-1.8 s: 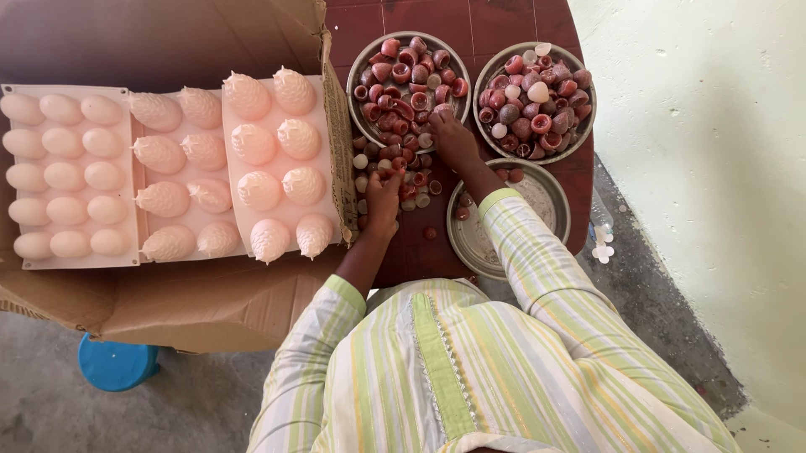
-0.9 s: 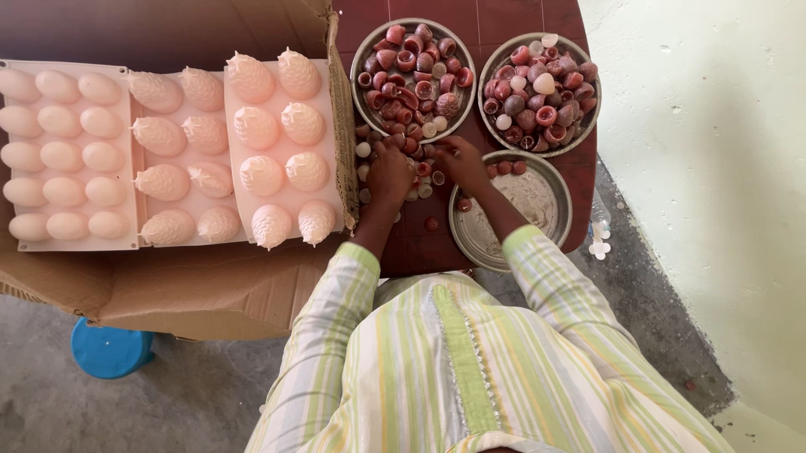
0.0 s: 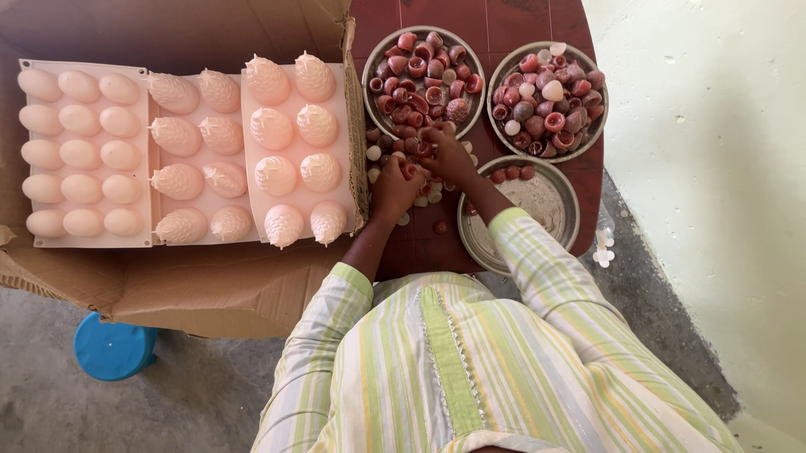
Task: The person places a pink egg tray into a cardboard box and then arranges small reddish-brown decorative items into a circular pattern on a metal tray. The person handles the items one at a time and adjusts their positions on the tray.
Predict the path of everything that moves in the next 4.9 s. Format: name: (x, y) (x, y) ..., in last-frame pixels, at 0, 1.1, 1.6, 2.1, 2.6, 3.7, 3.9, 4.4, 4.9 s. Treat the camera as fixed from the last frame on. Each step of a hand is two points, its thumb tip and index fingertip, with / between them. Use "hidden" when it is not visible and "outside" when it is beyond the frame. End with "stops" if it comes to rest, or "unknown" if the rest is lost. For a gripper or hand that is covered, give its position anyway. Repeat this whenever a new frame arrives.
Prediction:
handful of reddish-brown shells: (411, 171) (473, 229) (477, 232) (476, 234) (479, 230) (477, 234) (477, 234) (480, 231) (494, 237)
reddish-brown dome shell: hidden (540, 217) (541, 204) (535, 197) stops
left hand: (421, 172)/(406, 168) (470, 206)/(477, 211) (473, 209)/(480, 213) (472, 209)/(479, 213) (477, 207)/(483, 211) (476, 210)/(482, 214) (476, 211)/(481, 214) (478, 209)/(485, 213) (489, 211)/(504, 225)
right hand: (422, 161)/(424, 136) (533, 224)/(540, 214) (536, 212)/(544, 202) (531, 208)/(542, 200) (539, 228)/(541, 208) (539, 218)/(549, 208) (539, 216)/(550, 208) (538, 211)/(552, 206) (511, 239)/(506, 216)

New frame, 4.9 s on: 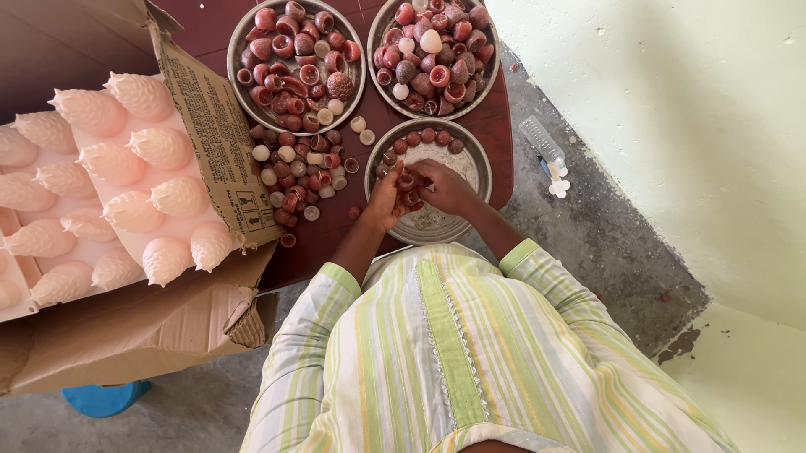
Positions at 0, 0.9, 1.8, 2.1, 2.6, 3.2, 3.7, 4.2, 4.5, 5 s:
handful of reddish-brown shells: (409, 189) (406, 188) (406, 189) (407, 190) (418, 193) (421, 208) (413, 205) (412, 205) (413, 205) hidden
reddish-brown dome shell: hidden hidden hidden hidden hidden (465, 187) (473, 169) stops
left hand: (397, 163)/(417, 174) (397, 165)/(412, 172) (398, 168)/(412, 174) (399, 168)/(414, 174) (408, 166)/(427, 182) (419, 174)/(434, 187) (412, 173)/(427, 183) (412, 173)/(428, 184) (413, 173)/(427, 185) (419, 176)/(430, 185)
right hand: (418, 189)/(408, 165) (461, 169)/(469, 156) (462, 164)/(475, 153) (461, 161)/(473, 151) (429, 194)/(418, 166) (463, 193)/(467, 183) (471, 180)/(481, 165) (471, 172)/(480, 164) (468, 175)/(480, 164) (434, 208)/(437, 184)

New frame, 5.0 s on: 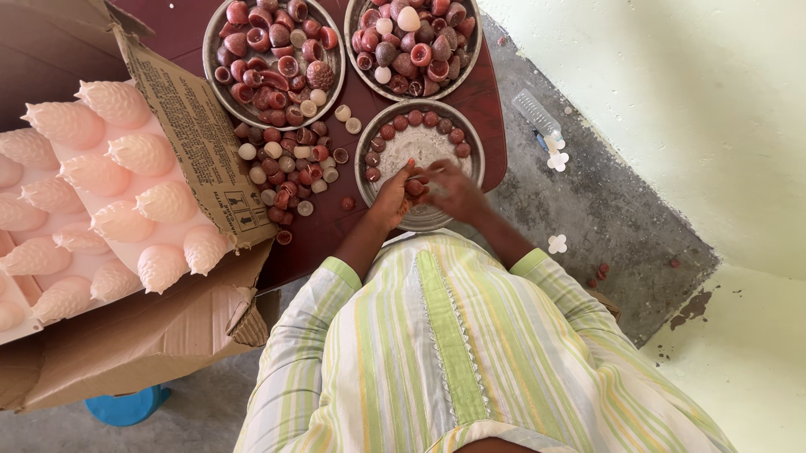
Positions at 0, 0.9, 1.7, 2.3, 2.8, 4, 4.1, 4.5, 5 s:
reddish-brown dome shell: (414, 187) (464, 169) (467, 165) (466, 169) (466, 169) (466, 169) (466, 169) (466, 169) (474, 189)
left hand: (408, 164)/(422, 173) (413, 171)/(426, 180) (394, 177)/(408, 179) (378, 185)/(388, 185) (310, 187)/(299, 167) (341, 195)/(331, 181) (325, 184)/(318, 170) (318, 181)/(310, 171) (358, 184)/(350, 168)
right hand: (425, 196)/(426, 171) (461, 177)/(473, 171) (465, 175)/(477, 167) (450, 172)/(472, 157) (332, 176)/(323, 157) (401, 193)/(401, 174) (409, 195)/(410, 177) (458, 199)/(463, 179) (469, 196)/(481, 187)

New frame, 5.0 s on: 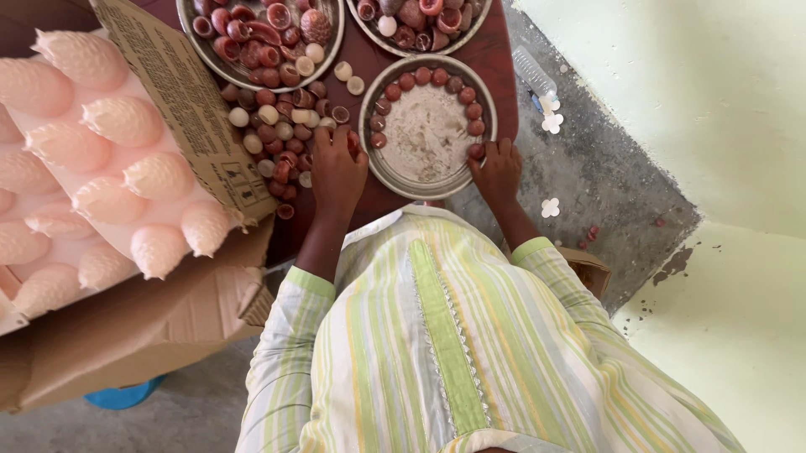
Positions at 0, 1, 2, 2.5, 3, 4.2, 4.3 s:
reddish-brown dome shell: hidden (431, 168) (459, 161) (466, 157) (484, 148) stops
left hand: (359, 148)/(350, 129) (429, 172)/(423, 158) (423, 180)/(421, 167) (421, 177)/(418, 165) (368, 174)/(361, 163) (315, 190)/(291, 170) (316, 189)/(289, 168)
right hand: (471, 158)/(484, 148) (451, 167)/(463, 147) (455, 167)/(459, 158) (471, 161)/(496, 136) (463, 146)/(480, 113) (309, 148)/(294, 138) (305, 148)/(295, 137)

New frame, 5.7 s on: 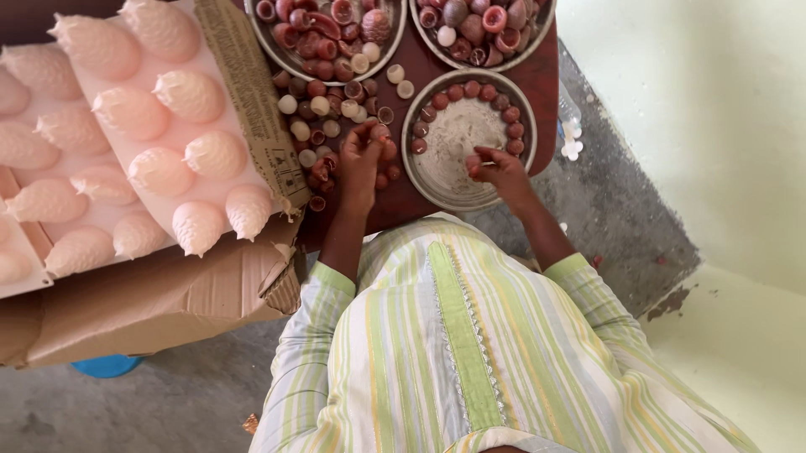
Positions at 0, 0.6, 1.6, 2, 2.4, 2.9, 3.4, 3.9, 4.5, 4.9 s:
reddish-brown dome shell: (474, 164) (440, 166) (435, 160) stops
reddish-brown dome shell: hidden hidden (423, 171) (451, 170) (446, 174) stops
reddish-brown dome shell: hidden (397, 170) (418, 184) (420, 185) (417, 181) (418, 178) (421, 179) (464, 180) (454, 183) (453, 182)
left hand: (379, 137)/(374, 125) (387, 147)/(394, 145) (415, 155)/(428, 159) (421, 162)/(431, 166) (418, 159)/(427, 164) (417, 160)/(424, 161) (418, 159)/(423, 160) (413, 156)/(417, 153) (417, 161)/(423, 158) (416, 167)/(421, 164)
right hand: (471, 166)/(470, 149) (441, 177)/(448, 155) (433, 178)/(429, 157) (449, 180)/(454, 165) (448, 183)/(453, 167) (446, 184)/(452, 163) (441, 186)/(448, 165) (457, 190)/(461, 173) stops

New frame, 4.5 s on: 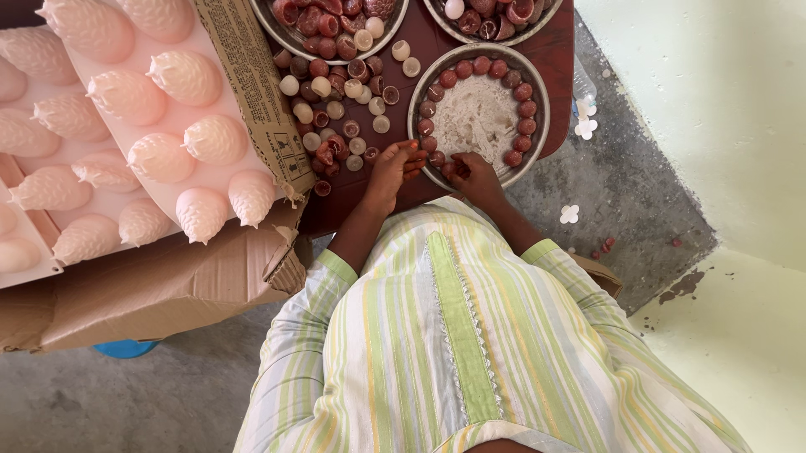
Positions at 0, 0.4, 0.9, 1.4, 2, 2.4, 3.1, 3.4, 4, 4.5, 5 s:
small bunch of red shells: hidden hidden hidden hidden (336, 145) (348, 151) (334, 160) (336, 157) (331, 152) (345, 158) (399, 169)
left hand: (411, 148)/(417, 145) (410, 154)/(415, 151) (340, 135)/(328, 118) (335, 114)/(327, 109) (347, 148)/(343, 141) (345, 145)/(351, 151) (342, 163)/(331, 147) (341, 156)/(332, 142) (343, 161)/(330, 144) (356, 156)/(347, 143) (410, 170)/(410, 160)
right hand: (450, 177)/(453, 158) (447, 179)/(452, 157) (442, 165)/(449, 142) (415, 159)/(416, 140) (365, 135)/(356, 117) (375, 109)/(372, 100) (331, 144)/(300, 123) (331, 130)/(323, 116) (308, 111)/(304, 94) (347, 126)/(340, 104) (470, 191)/(467, 172)

